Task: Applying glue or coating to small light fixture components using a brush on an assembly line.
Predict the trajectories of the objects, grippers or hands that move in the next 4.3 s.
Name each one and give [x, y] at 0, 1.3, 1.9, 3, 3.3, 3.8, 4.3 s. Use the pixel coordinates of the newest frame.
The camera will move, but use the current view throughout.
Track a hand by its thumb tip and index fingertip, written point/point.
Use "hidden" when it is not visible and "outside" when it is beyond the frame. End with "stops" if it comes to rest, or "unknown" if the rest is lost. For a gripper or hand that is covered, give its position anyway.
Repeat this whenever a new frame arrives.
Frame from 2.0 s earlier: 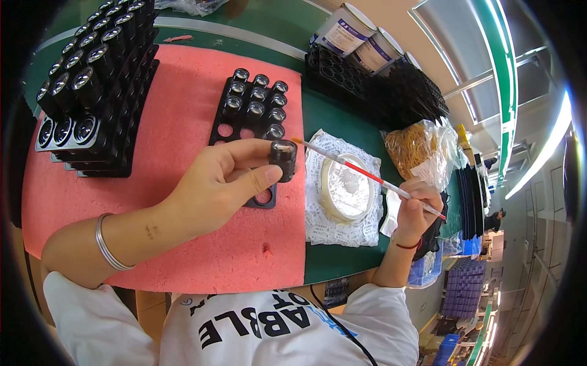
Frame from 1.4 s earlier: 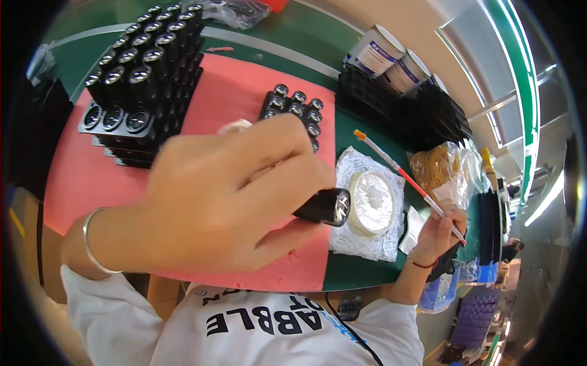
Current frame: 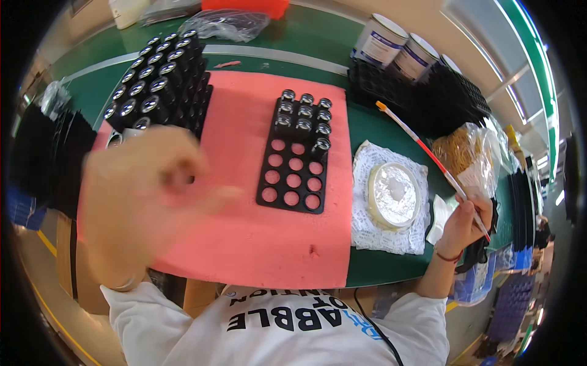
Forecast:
red and clear paintbrush: [435, 162] [459, 206] [454, 200] [447, 184] [450, 185] [442, 182] [433, 179]
black cylindrical lens housing: [282, 125] [300, 201] [300, 202] [302, 203] [302, 203] [303, 203] [305, 174]
small white wipe: [132, 134] [265, 166] [265, 168] [265, 170] [265, 170] [266, 170] [264, 179]
left hand: [223, 191]/[193, 171] [285, 208]/[295, 188] [283, 209]/[298, 193] [285, 209]/[301, 192] [284, 209]/[300, 192] [285, 209]/[301, 192] [296, 195]/[296, 174]
right hand: [470, 201]/[471, 197] [488, 215]/[468, 209] [489, 195]/[467, 202] [488, 180]/[474, 183] [486, 182]/[472, 182] unknown

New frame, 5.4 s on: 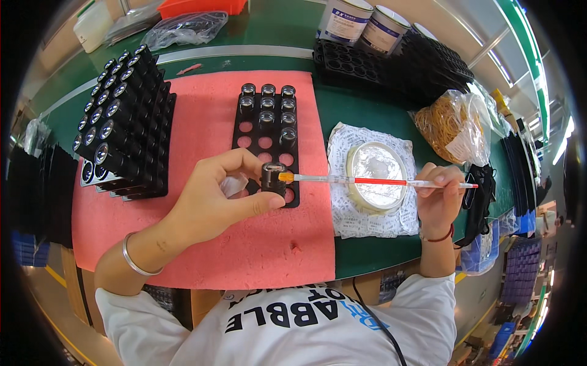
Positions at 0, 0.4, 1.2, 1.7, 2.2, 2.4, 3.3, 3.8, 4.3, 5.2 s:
red and clear paintbrush: [378, 181] [380, 178] [378, 185] [381, 181] [392, 174] [390, 181] [386, 176] [409, 164] [428, 160] [425, 159]
black cylindrical lens housing: [273, 179] [276, 179] [272, 177] [276, 184] [277, 183] [276, 182] [280, 187] [270, 195] [76, 169] [89, 160]
small white wipe: [233, 186] [236, 190] [235, 185] [239, 193] [240, 191] [238, 188] [241, 194] [216, 197] [50, 196] hidden
left hand: [278, 205]/[267, 183] [276, 198]/[279, 178] [278, 199]/[273, 178] [274, 204]/[278, 181] [273, 201]/[280, 179] [277, 202]/[276, 181] [276, 207]/[278, 183] [261, 213]/[255, 182] [78, 189]/[61, 165] [150, 212]/[122, 203]
right hand: [459, 184]/[437, 182] [456, 180]/[435, 180] [460, 184]/[436, 182] [457, 181]/[433, 180] [467, 178]/[446, 177] [468, 179]/[446, 179] [457, 170]/[438, 173] [476, 163]/[461, 165] [486, 166]/[473, 170] [483, 167]/[471, 169]

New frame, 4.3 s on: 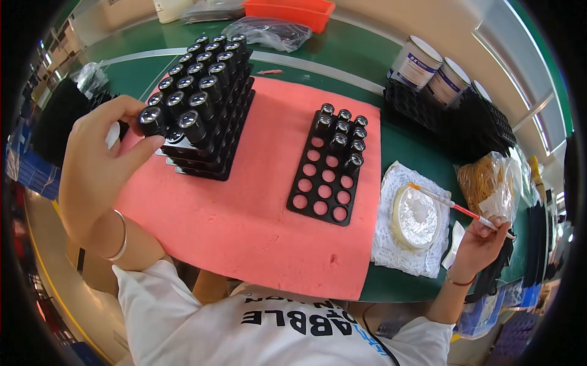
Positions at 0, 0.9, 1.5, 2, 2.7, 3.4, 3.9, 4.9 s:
red and clear paintbrush: [463, 210] [461, 209] [458, 214] [456, 207] [431, 210] [431, 205] [441, 199] [430, 206]
black cylindrical lens housing: [152, 121] [167, 121] stops
black cylindrical lens housing: [338, 144] [338, 144] [338, 144] [337, 165] [352, 168] [352, 168] [350, 163] [351, 168]
small white wipe: [112, 135] hidden hidden [312, 159] [322, 171] [322, 172] [322, 169] [327, 174]
left hand: [146, 141]/[136, 111] [230, 188]/[206, 170] [329, 151]/[321, 132] [342, 171]/[338, 153] [352, 185]/[352, 168] [352, 181]/[353, 167] [353, 174]/[354, 160] [357, 185]/[350, 169]
right hand: [509, 225]/[498, 226] [507, 225]/[496, 226] [500, 239]/[485, 231] [503, 230]/[488, 223] [478, 238]/[471, 226] [475, 233]/[468, 223] [480, 230]/[473, 220] [481, 231]/[470, 222]

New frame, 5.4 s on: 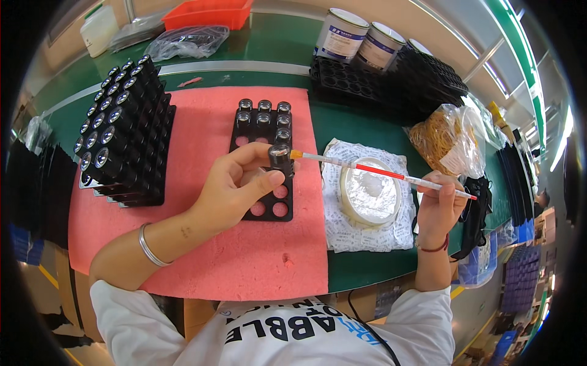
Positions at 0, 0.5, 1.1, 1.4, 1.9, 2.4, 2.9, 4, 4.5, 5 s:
red and clear paintbrush: [384, 173] [402, 164] [406, 160] [412, 163] [408, 163] [409, 156] [420, 154] stops
black cylindrical lens housing: [281, 161] [252, 179] [67, 175] [76, 169] stops
black perforated tray: hidden hidden hidden hidden hidden hidden hidden [37, 191] [75, 72] [107, 93]
small white wipe: [251, 177] [138, 182] [49, 188] [58, 184] [59, 184] hidden hidden hidden hidden hidden
left hand: [282, 176]/[282, 161] [236, 211]/[216, 149] [71, 189]/[63, 173] [81, 187]/[69, 172] [81, 191]/[72, 175] [51, 157]/[49, 162] [29, 170]/[26, 178] [38, 165]/[26, 165] [87, 87]/[58, 82] [131, 87]/[91, 87]
right hand: [448, 186]/[433, 180] [460, 184]/[443, 175] [464, 186]/[450, 175] [468, 188]/[453, 176] [465, 189]/[452, 178] [452, 175]/[440, 169] [451, 170]/[442, 162] [446, 166]/[437, 158] stops

